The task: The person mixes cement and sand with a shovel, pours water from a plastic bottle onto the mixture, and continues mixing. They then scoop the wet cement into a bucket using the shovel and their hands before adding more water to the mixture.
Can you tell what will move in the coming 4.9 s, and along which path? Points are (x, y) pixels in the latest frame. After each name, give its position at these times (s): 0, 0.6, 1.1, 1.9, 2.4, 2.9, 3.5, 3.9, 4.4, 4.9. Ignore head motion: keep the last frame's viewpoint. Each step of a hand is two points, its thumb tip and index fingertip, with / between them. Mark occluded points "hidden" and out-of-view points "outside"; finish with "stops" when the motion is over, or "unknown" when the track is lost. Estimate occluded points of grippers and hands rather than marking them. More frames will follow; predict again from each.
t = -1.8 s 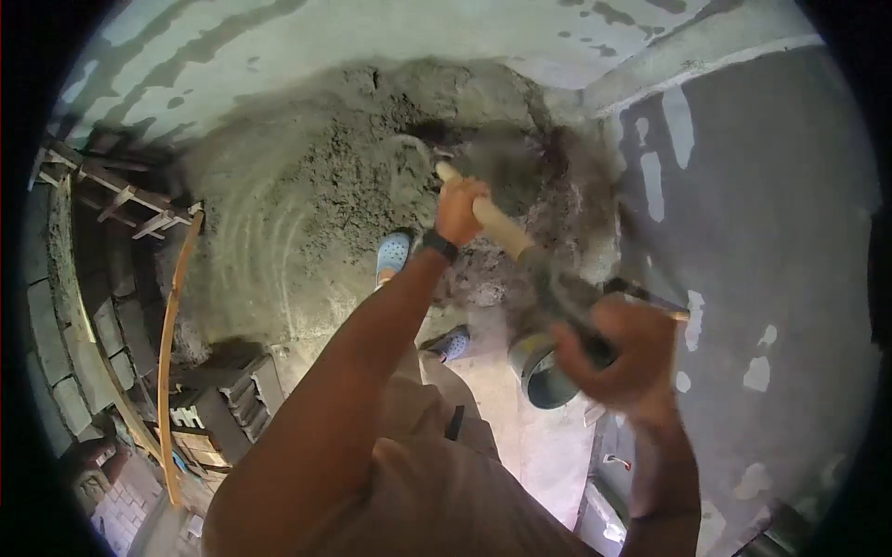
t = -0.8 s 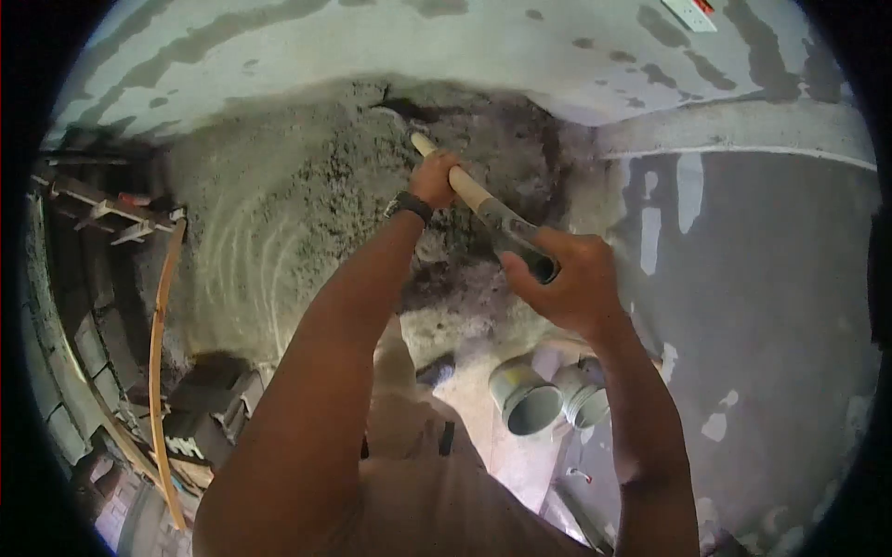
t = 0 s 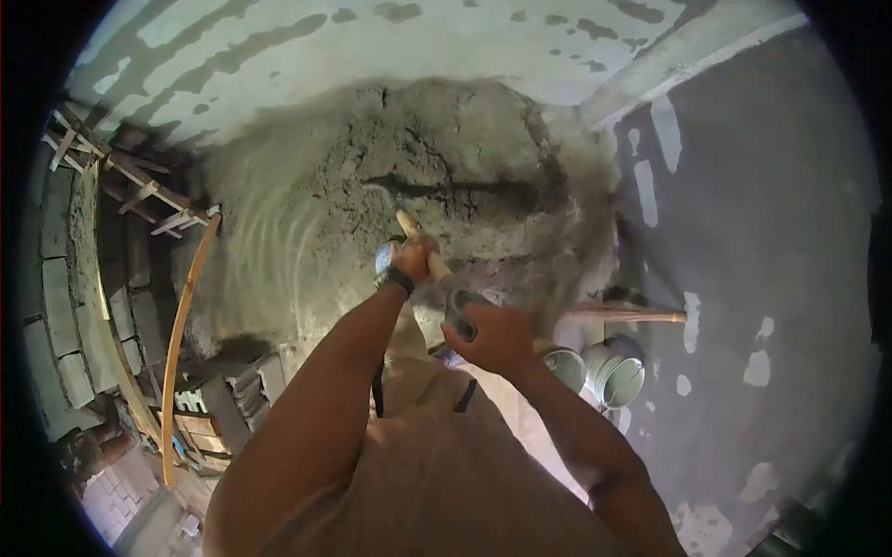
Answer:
wooden-handled shovel: (433, 262) (423, 120) (576, 69) (671, 100) (677, 54) (563, 100) (628, 146) (596, 182) (545, 254) (537, 325)
left hand: (433, 262)/(435, 245) (345, 216)/(347, 195) (293, 165)/(294, 160) (311, 257)/(308, 254) (289, 236)/(286, 229) (281, 322)/(281, 323) (263, 242)/(265, 237) (286, 270)/(285, 262) (503, 247)/(524, 205) (486, 325)/(492, 305)
right hand: (457, 322)/(479, 321) (477, 127)/(502, 135) (739, 102)/(737, 121) (717, 113)/(718, 108) (734, 60)/(733, 67) (541, 151)/(539, 140) (705, 168)/(703, 170) (583, 168)/(607, 185) (505, 294)/(507, 286) (534, 471)/(533, 470)

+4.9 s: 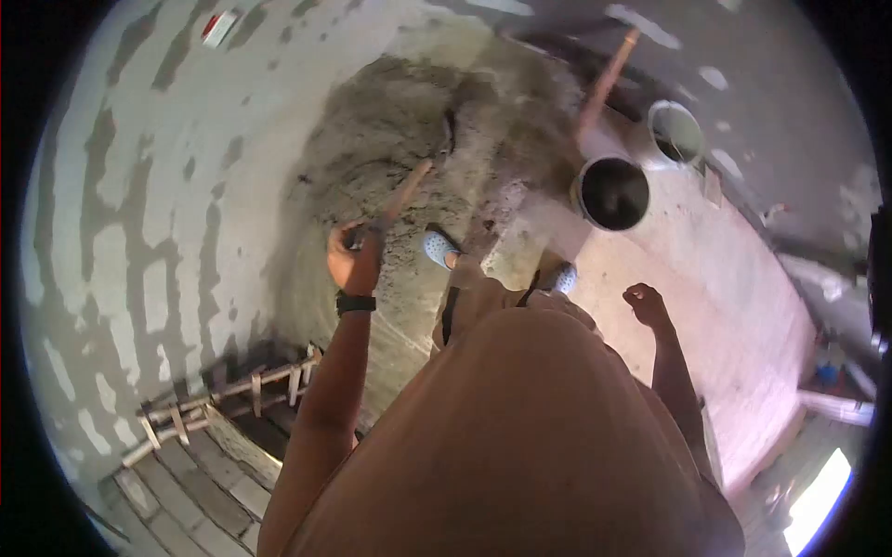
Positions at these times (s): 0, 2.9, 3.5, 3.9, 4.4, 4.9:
wooden-handled shovel: (407, 191) hidden (488, 87) (416, 136) (326, 180) (327, 157)
clear cut plastic bottle: hidden hidden (626, 175) (609, 136) (345, 94) (191, 144)

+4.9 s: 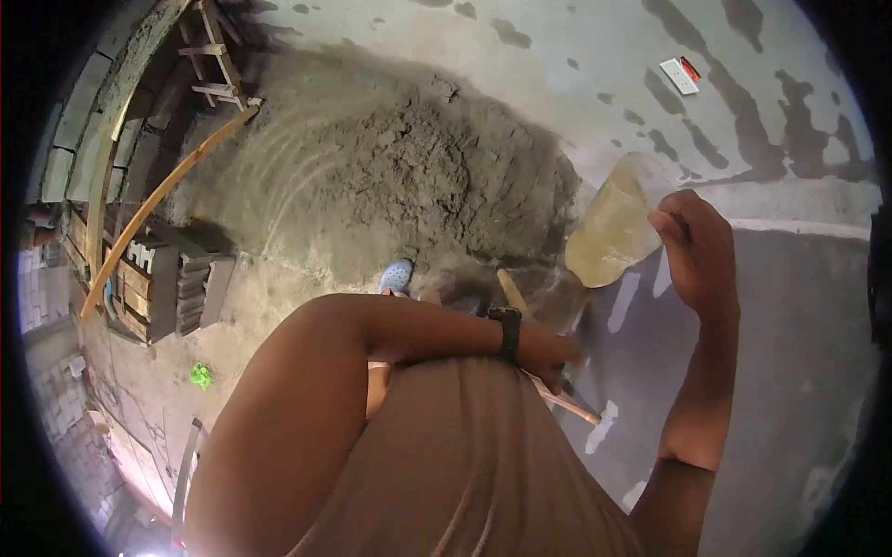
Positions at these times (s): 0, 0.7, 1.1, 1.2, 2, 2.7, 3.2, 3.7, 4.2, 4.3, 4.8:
wooden-handled shovel: (513, 294) (490, 282) (490, 282) (491, 281) (504, 278) (499, 278) (496, 274) (514, 260) (501, 283) (500, 285) (487, 291)
clear cut plastic bottle: (617, 223) (525, 191) (497, 185) (500, 186) (539, 196) (496, 182) (446, 179) (429, 179) (437, 166) (446, 159) (487, 159)
left hand: (551, 391)/(578, 361) (544, 232)/(528, 181) (510, 202)/(498, 177) (514, 201)/(505, 179) (554, 206)/(545, 192) (513, 189)/(503, 176) (462, 182)/(454, 171) (443, 180)/(436, 173) (449, 165)/(446, 159) (459, 160)/(455, 154) (499, 150)/(497, 152)
right hand: (660, 217)/(669, 216) (555, 157)/(565, 152) (542, 308)/(550, 286) (519, 340)/(525, 327) (537, 305)/(545, 314) (547, 298)/(553, 309) (553, 290)/(560, 301) (574, 272)/(579, 286) (560, 297)/(564, 311) (557, 303)/(562, 314) (542, 315)/(545, 327)

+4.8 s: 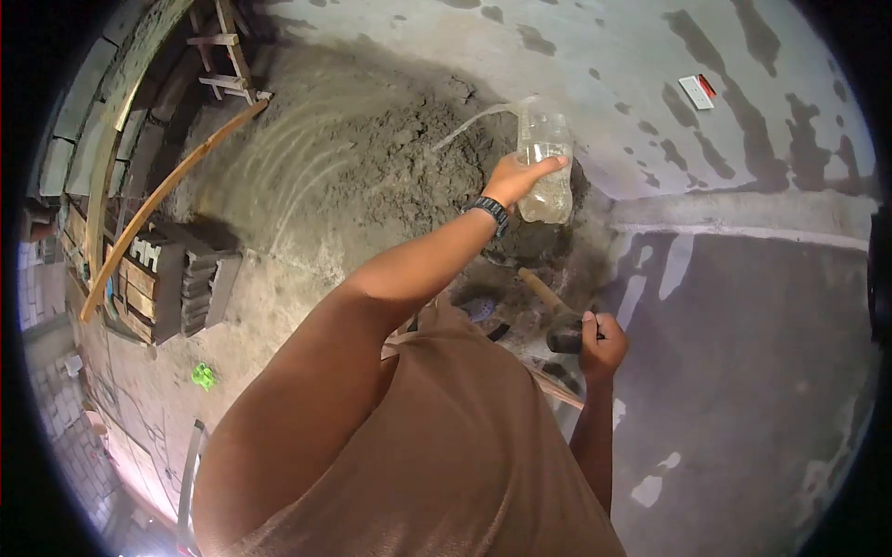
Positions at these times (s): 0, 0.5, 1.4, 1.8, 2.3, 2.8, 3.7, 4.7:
wooden-handled shovel: (541, 290) (545, 290) (554, 286) (581, 297) (589, 298) (588, 304) (591, 320) (573, 383)
clear cut plastic bottle: (545, 164) (560, 136) (504, 113) (416, 96) (369, 113) (362, 117) (509, 146) (560, 344)
left hand: (560, 158)/(551, 159) (579, 133)/(561, 138) (520, 107)/(501, 111) (436, 100)/(398, 92) (383, 121)/(358, 109) (374, 122)/(349, 117) (518, 163)/(496, 138) (565, 340)/(565, 333)
right hand: (591, 312)/(593, 323) (594, 310)/(596, 324) (602, 303)/(604, 313) (605, 309)/(607, 319) (603, 309)/(606, 317) (600, 316)/(603, 325) (595, 332)/(594, 337) (576, 395)/(572, 386)

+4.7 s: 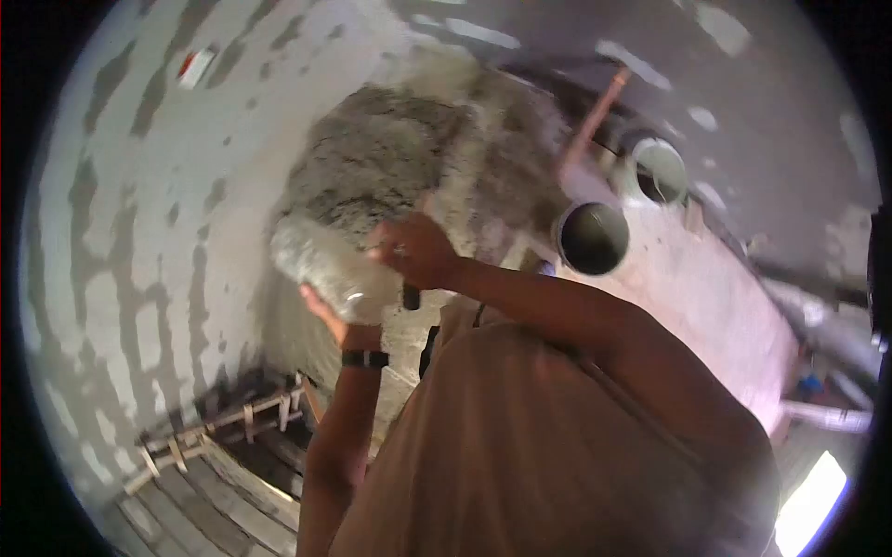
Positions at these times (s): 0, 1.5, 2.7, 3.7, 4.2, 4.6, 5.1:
wooden-handled shovel: (422, 209) (424, 211) hidden (425, 152) (415, 139) (326, 209) (270, 256)
clear cut plastic bottle: (332, 267) (549, 198) hidden hidden hidden hidden hidden
dark-rimmed bucket with yellow label: (590, 238) (590, 238) (590, 238) (589, 247) (569, 206) (524, 201) (458, 151)
left hand: (302, 287)/(334, 250) (378, 258)/(358, 238) unknown
right hand: (375, 254)/(383, 244) (560, 220)/(552, 220) unknown

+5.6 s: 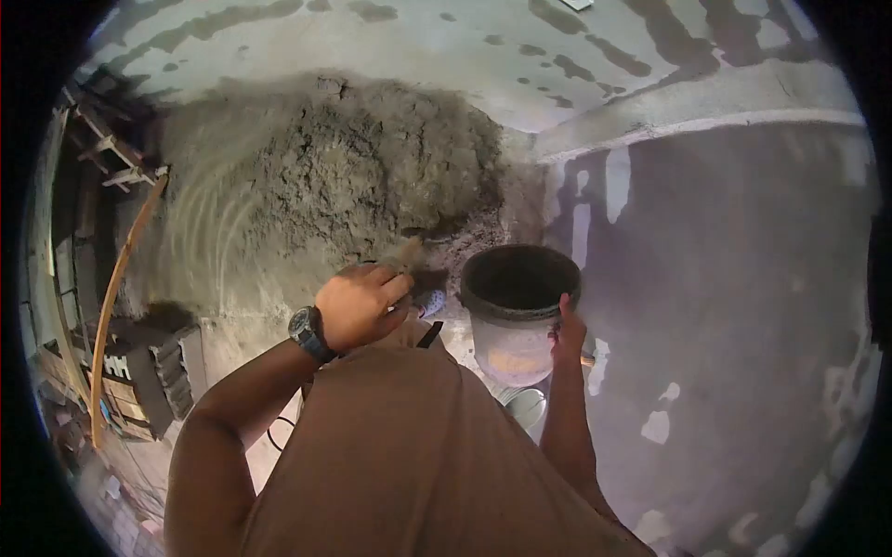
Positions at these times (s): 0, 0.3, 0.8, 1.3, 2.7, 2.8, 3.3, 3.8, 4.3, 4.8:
wooden-handled shovel: (408, 255) (399, 255) (397, 253) (391, 238) (383, 267) (383, 273) (400, 300) (380, 292) (435, 309) (498, 356)
dark-rimmed bucket with yellow label: (519, 311) (524, 279) (568, 247) (535, 308) (535, 341) (523, 354) (506, 265) (579, 228) (510, 395) (446, 437)
left hand: (402, 297)/(403, 282) (403, 302)/(402, 285) (399, 296)/(397, 280) (407, 277)/(406, 261) (394, 316)/(392, 303) (398, 323)/(398, 309) (416, 365)/(420, 349) (394, 345)/(392, 326) (415, 340)/(418, 316) (480, 367)/(478, 349)
right hand: (565, 291)/(560, 308) (563, 234)/(562, 251) (624, 237)/(611, 247) (596, 282)/(588, 297) (580, 334)/(571, 339) (561, 331)/(558, 340) (544, 240)/(551, 242) (674, 304)/(654, 289) (554, 420)/(536, 413) (460, 456)/(456, 465)

